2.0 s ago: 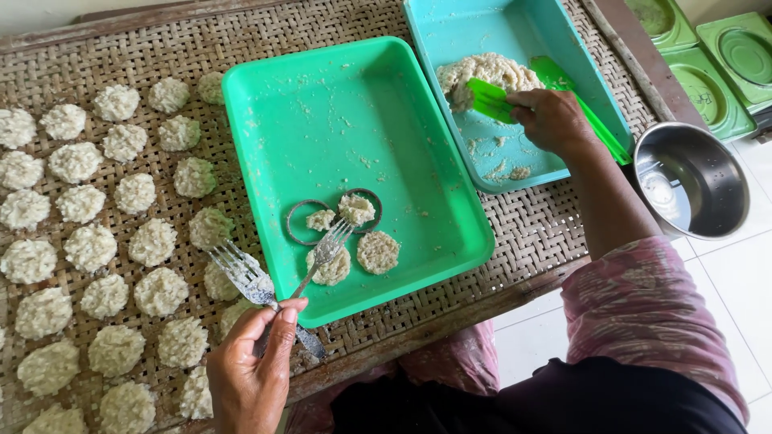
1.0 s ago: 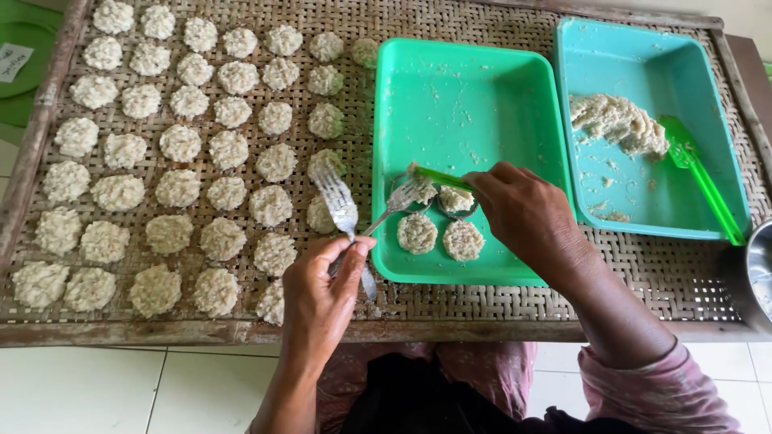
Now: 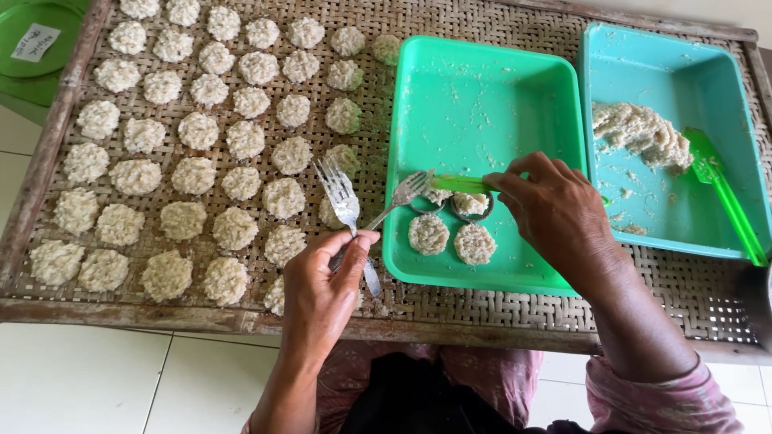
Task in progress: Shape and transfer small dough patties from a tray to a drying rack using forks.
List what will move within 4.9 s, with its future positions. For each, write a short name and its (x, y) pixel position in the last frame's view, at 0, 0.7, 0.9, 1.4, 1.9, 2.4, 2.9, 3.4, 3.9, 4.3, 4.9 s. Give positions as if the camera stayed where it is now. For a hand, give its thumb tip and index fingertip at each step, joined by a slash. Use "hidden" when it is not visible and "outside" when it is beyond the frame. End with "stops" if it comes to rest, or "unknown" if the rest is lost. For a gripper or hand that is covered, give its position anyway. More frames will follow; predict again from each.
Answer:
green plastic spatula with loop handle: (489, 186) (515, 174) (506, 187) (655, 182) (671, 180) stops
small steel fork: (379, 218) (387, 224) (389, 220) (386, 212) (504, 180) (480, 199) (434, 222) (441, 220) (446, 206) stops
large steel fork: (352, 228) (366, 229) (368, 227) (351, 228) (440, 214) (524, 147) (598, 126) (601, 157) (584, 187) (554, 186) (553, 179)
left hand: (361, 243)/(371, 238) (372, 244)/(381, 240) (374, 242)/(382, 239) (371, 245)/(380, 239) (473, 231)/(483, 221) (466, 240)/(468, 219) (418, 249)/(418, 222) (430, 237)/(432, 220) (432, 223)/(434, 207) (428, 223)/(430, 205) (424, 219)/(430, 208)
right hand: (504, 195)/(493, 183) (513, 181)/(498, 170) (507, 193)/(496, 182) (665, 192)/(670, 154) (492, 276)/(472, 233) (585, 178)/(573, 174) (620, 158)/(627, 139) (654, 162)/(646, 155) (593, 189)/(601, 181) (564, 183)/(563, 179) (569, 176)/(559, 176)

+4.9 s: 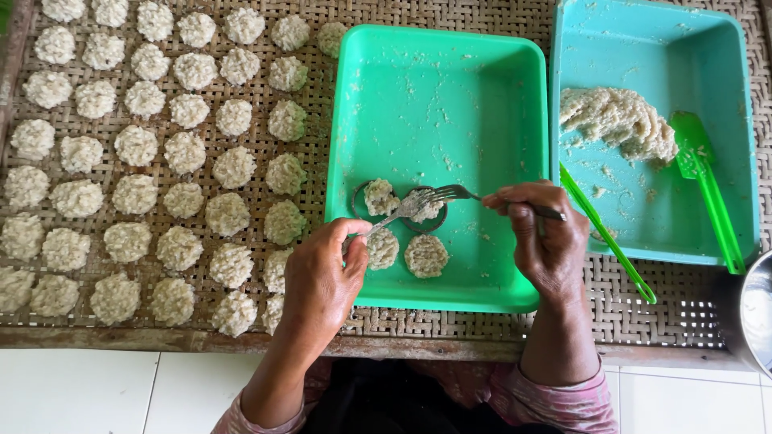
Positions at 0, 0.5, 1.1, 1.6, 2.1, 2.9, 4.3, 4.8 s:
small steel fork: (379, 224) (377, 226) (381, 237) (368, 236) (370, 253) (370, 234) (368, 242) (359, 239)
large steel fork: (495, 201) (507, 195) (490, 216) (496, 204) (483, 214) (485, 205) (509, 210) (494, 207)
left hand: (357, 242)/(366, 228) (356, 246)/(365, 232) (366, 258)/(368, 242) (349, 269)/(351, 241) (350, 277)/(355, 255) (350, 251)/(359, 236) (351, 263)/(355, 240) (340, 252)/(349, 239)
right hand: (512, 199)/(503, 197) (532, 197)/(517, 194) (495, 213)/(495, 211) (522, 202)/(521, 196) (501, 206)/(496, 202) (502, 201)/(492, 201) (538, 205)/(534, 199) (522, 206)/(508, 201)

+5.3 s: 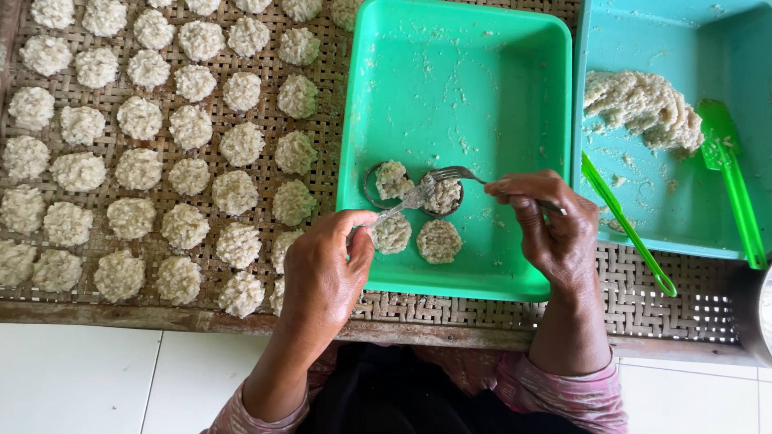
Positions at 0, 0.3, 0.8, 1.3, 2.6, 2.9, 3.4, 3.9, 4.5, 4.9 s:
small steel fork: (381, 218) (381, 216) (372, 225) (377, 225) (376, 233) (403, 220) (402, 223) (350, 211) (339, 226) (338, 225)
large steel fork: (497, 188) (493, 185) (503, 189) (517, 192) (516, 182) (508, 186) (530, 203) (515, 186) (441, 204) (457, 210)
left hand: (361, 233)/(371, 218) (360, 237)/(372, 220) (354, 239)/(365, 223) (360, 249)/(364, 226) (360, 254)/(364, 231) (381, 236)/(392, 221) (383, 243)/(387, 226) (337, 230)/(336, 213) (316, 247)/(325, 227) (317, 243)/(328, 226)
right hand: (509, 187)/(496, 187) (509, 190)/(495, 192) (519, 189)/(507, 191) (539, 191)/(531, 190) (542, 177)/(535, 174) (530, 181)/(516, 185) (548, 196)/(542, 192) (545, 192)/(546, 181) (460, 210)/(439, 204) (469, 207)/(454, 205)

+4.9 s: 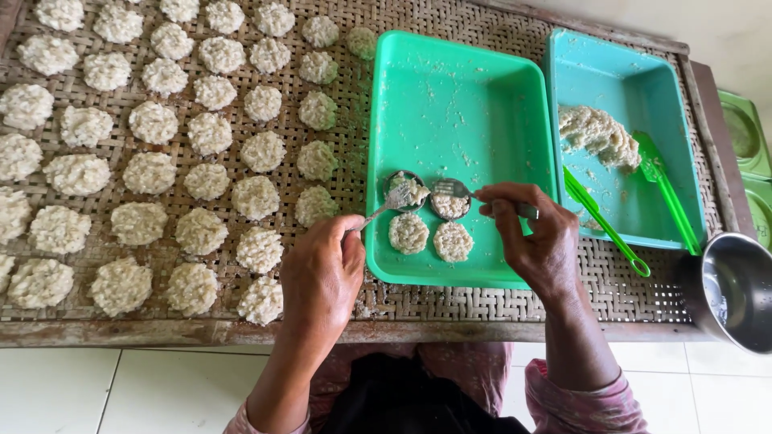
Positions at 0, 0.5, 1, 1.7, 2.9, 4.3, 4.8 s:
small steel fork: (369, 218) (375, 224) (368, 222) (372, 223) (375, 225) (340, 222) (337, 225)
large steel fork: (485, 198) (466, 200) (476, 187) (469, 189) (491, 203) (454, 190) (479, 176)
left hand: (349, 235)/(358, 220) (355, 241)/(363, 224) (348, 239)/(354, 223) (354, 239)/(361, 223) (359, 242)/(366, 226) (317, 247)/(326, 228) (314, 250)/(324, 232)
right hand: (495, 195)/(483, 193) (475, 201)/(462, 198) (497, 184)/(483, 182) (488, 188)/(476, 183) (503, 199)/(490, 199) (472, 186)/(457, 185) (499, 163)/(491, 167)

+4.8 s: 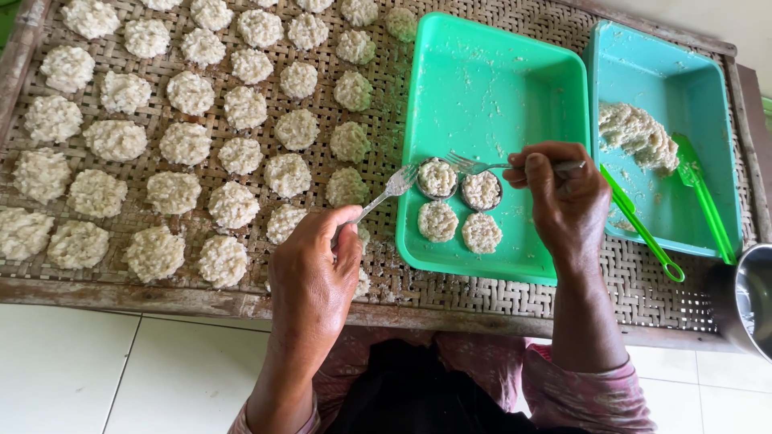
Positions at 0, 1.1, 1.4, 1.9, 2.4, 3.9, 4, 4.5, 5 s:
small steel fork: (370, 206) (383, 207) (401, 213) (418, 204) (407, 204) (385, 204) (386, 203) (386, 204) (400, 208)
large steel fork: (513, 165) (526, 177) (519, 178) (508, 167) (517, 186) (506, 183) (499, 185) (506, 183) (510, 165)
left hand: (346, 230)/(357, 212) (362, 232)/(364, 213) (383, 228)/(391, 214) (402, 215)/(407, 200) (391, 219)/(397, 206) (364, 223)/(372, 206) (363, 224)/(373, 205) (363, 223)/(373, 205) (385, 222)/(391, 206)
right hand: (535, 153)/(525, 157) (555, 172)/(545, 165) (550, 166)/(529, 168) (532, 160)/(517, 159) (529, 179)/(517, 181) (531, 174)/(514, 173) (523, 174)/(506, 175) (537, 171)/(520, 171) (544, 149)/(527, 150)

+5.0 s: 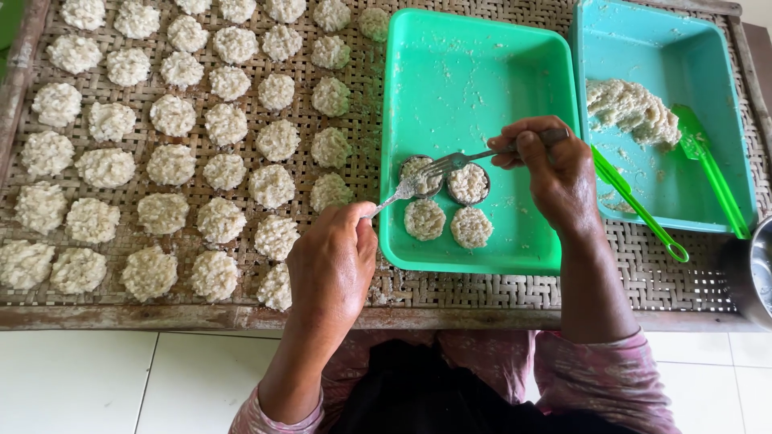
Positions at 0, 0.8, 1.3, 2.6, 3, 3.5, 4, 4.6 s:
small steel fork: (379, 207) (378, 198) (374, 207) (420, 206) (435, 196) (444, 195) (441, 193) (381, 197)
large steel fork: (491, 153) (494, 159) (496, 171) (540, 168) (551, 169) (573, 178) (562, 182) (355, 246)
left hand: (364, 223)/(370, 206) (364, 214)/(369, 197) (358, 224)/(364, 209) (407, 219)/(411, 206) (422, 205)/(428, 190) (431, 207)/(434, 191) (420, 219)/(430, 198) (347, 251)/(374, 259)
right hand: (524, 133)/(507, 136) (517, 144)/(501, 148) (521, 153)/(504, 159) (569, 155)/(550, 157) (585, 155)/(568, 157) (605, 168)/(595, 166) (579, 219)/(573, 232) (407, 310)/(380, 314)

